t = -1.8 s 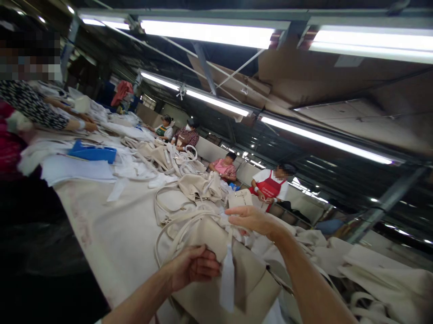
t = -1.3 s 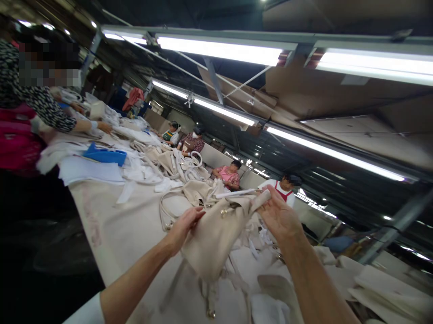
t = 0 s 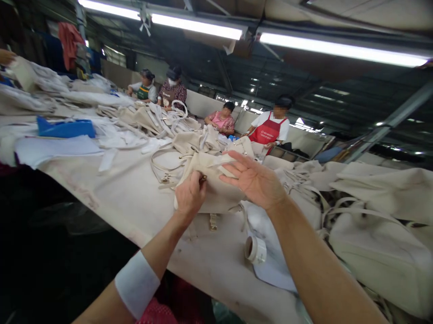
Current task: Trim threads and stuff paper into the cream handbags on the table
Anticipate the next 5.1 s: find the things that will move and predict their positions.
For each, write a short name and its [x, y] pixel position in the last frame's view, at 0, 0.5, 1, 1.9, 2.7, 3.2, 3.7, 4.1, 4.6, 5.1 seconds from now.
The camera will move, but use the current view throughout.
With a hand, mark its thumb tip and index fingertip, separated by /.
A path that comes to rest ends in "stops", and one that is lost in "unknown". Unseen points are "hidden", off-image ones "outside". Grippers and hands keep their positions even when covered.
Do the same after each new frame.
cream handbag with zipper: [213, 187] [216, 187] [226, 186] [215, 187] [208, 203] [203, 209] [198, 210] [197, 210] [195, 211] [193, 214]
roll of white tape: [255, 249] [255, 249] [256, 245] [256, 262] stops
small white paper strip: hidden hidden hidden hidden hidden [198, 194] [195, 192] [193, 191] stops
left hand: [205, 182]/[202, 180] [222, 181]/[216, 187] [227, 175]/[226, 176] [207, 167]/[211, 165] [197, 185]/[196, 185] [200, 182]/[198, 187] [192, 188]/[193, 193] [188, 190]/[191, 194] [190, 191]/[189, 193] [194, 192]/[193, 196]
right hand: [245, 154]/[232, 152] [261, 164]/[255, 160] [255, 244]/[254, 237] [280, 226]/[275, 222] [287, 227]/[288, 226] [201, 196]/[202, 199] [195, 187]/[196, 191] stops

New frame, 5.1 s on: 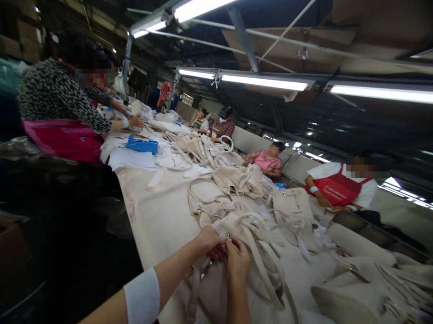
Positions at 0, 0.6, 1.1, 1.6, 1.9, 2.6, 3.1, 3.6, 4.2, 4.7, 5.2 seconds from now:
cream handbag with zipper: [220, 274] [221, 280] [222, 280] [220, 277] [222, 274] [221, 274] [220, 276] [228, 270] [234, 269] [236, 272] [235, 274]

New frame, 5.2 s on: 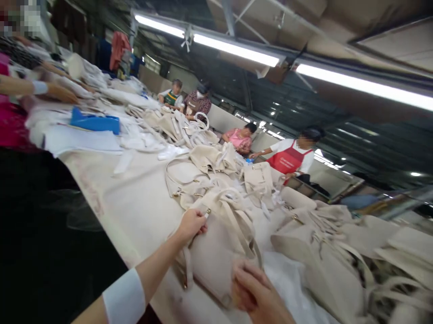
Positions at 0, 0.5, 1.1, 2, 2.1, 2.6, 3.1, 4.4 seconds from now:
cream handbag with zipper: [216, 245] [214, 248] [211, 248] [212, 251] [212, 252] [211, 257] [209, 254] [207, 255]
right hand: [228, 254]/[232, 269] [207, 215]/[215, 220] [208, 217]/[215, 221] [207, 221]/[214, 227] [206, 221]/[215, 228] [206, 220]/[216, 228] [210, 220]/[222, 229] [206, 225]/[209, 228]

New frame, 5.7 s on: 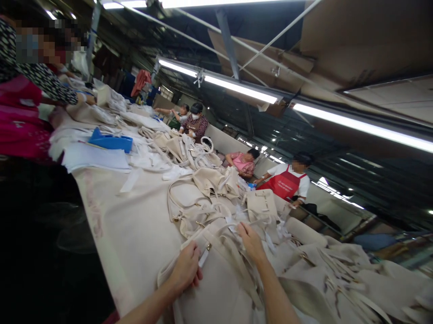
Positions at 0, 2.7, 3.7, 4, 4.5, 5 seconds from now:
cream handbag with flap and gold clasp: [201, 219] [200, 224] [206, 268] [209, 265] [194, 267] [184, 302]
left hand: [205, 244]/[201, 256] [154, 232]/[154, 239] [145, 296]/[153, 290] [182, 291]/[180, 275] outside [185, 311]/outside
right hand: [241, 224]/[238, 225] [220, 188]/[220, 193] [228, 217]/[229, 214] [229, 218]/[229, 214] [220, 234]/[223, 217] [220, 303]/[215, 294]

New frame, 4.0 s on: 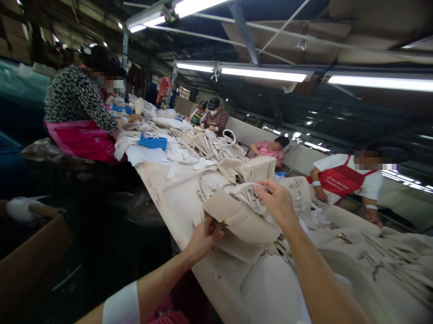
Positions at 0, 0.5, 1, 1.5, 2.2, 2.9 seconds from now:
cream handbag with flap and gold clasp: [240, 223] [230, 221] [225, 240] [237, 259] stops
left hand: [222, 234]/[219, 227] [228, 256]/[227, 258] [227, 238]/[219, 273] [242, 276]/[231, 308] [247, 297]/outside [251, 291]/outside
right hand: [254, 185]/[254, 185] [247, 197]/[249, 186] [250, 233]/[246, 228] [249, 323]/[242, 307] outside outside

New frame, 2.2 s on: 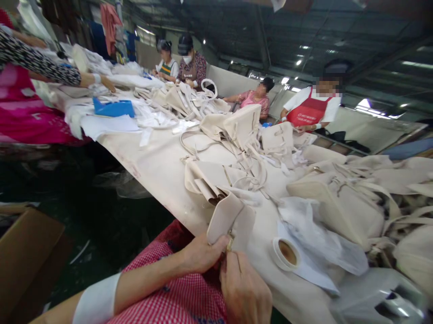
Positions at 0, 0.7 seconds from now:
right hand: [229, 260]/[224, 262] [231, 260]/[230, 256]

